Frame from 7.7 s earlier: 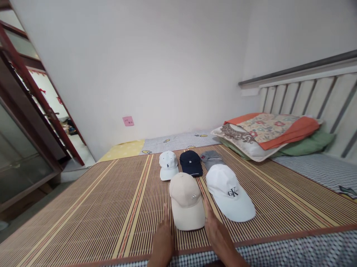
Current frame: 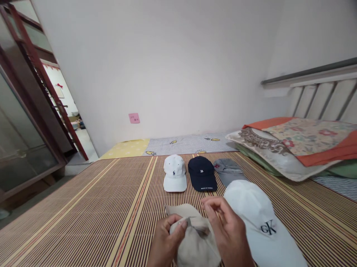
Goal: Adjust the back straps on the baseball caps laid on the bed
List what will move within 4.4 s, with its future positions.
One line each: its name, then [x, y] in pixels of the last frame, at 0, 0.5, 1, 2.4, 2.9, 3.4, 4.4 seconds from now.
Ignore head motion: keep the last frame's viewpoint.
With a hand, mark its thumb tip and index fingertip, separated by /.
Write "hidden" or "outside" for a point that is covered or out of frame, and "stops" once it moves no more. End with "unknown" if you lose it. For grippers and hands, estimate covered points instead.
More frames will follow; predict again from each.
beige baseball cap: [194, 239] [196, 238] [190, 238] [186, 236] [185, 238] [185, 240] [214, 225]
left hand: [188, 221]/[186, 233] [189, 221]/[184, 229] [183, 219]/[182, 229] [169, 214]/[168, 223] [177, 218]/[176, 227] [179, 217]/[179, 228] [185, 229]/[188, 223]

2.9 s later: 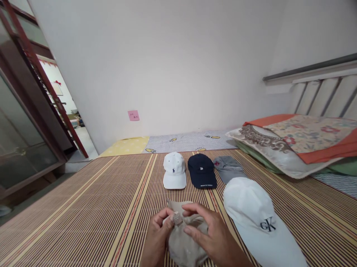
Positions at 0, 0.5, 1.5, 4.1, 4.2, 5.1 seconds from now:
beige baseball cap: [184, 236] [184, 237] [212, 223] [100, 226] stops
white CK baseball cap: [258, 217] [258, 217] [258, 217] [263, 216] [261, 216] [201, 208]
left hand: [176, 216]/[175, 224] [177, 215]/[178, 226] [184, 226]/[187, 220] unknown
right hand: [188, 227]/[181, 210] [184, 227]/[178, 216] [227, 194]/[226, 201] [254, 192]/[259, 184] [249, 193]/[258, 185] [219, 193]/[217, 193]

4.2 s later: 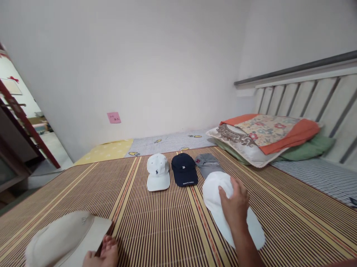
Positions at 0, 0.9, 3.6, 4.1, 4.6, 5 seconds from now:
white CK baseball cap: [228, 205] [172, 206] [166, 250] [173, 254] [163, 250] [175, 237]
right hand: [222, 186]/[230, 178] [194, 190]/[194, 190] [182, 227]/[168, 221] [177, 225]/[179, 241] [175, 264]/[174, 258] [196, 197]/[199, 212]

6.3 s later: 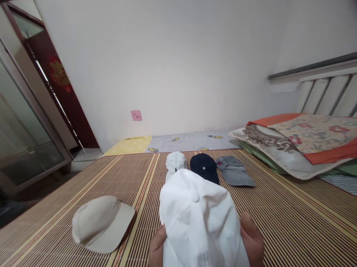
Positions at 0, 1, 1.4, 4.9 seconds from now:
white CK baseball cap: [200, 222] [215, 215] [214, 208] [101, 223]
left hand: [168, 222]/[181, 220] [187, 226]/[194, 209] [191, 232]/[197, 215] unknown
right hand: [242, 203]/[208, 193] [234, 191]/[221, 179] [235, 194]/[222, 184] [210, 208]/[206, 207]

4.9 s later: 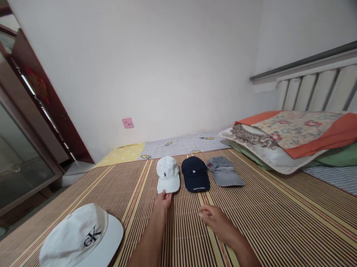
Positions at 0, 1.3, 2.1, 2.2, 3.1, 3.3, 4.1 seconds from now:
white cap with small polo logo: hidden [180, 211] [183, 238] [184, 239] [167, 249] [160, 245] [161, 249]
right hand: [199, 214]/[197, 212] [213, 193]/[204, 204] [208, 194]/[201, 210] [207, 194]/[199, 210] [199, 199]/[198, 204] [173, 259]/[187, 247] [179, 236]/[187, 252]

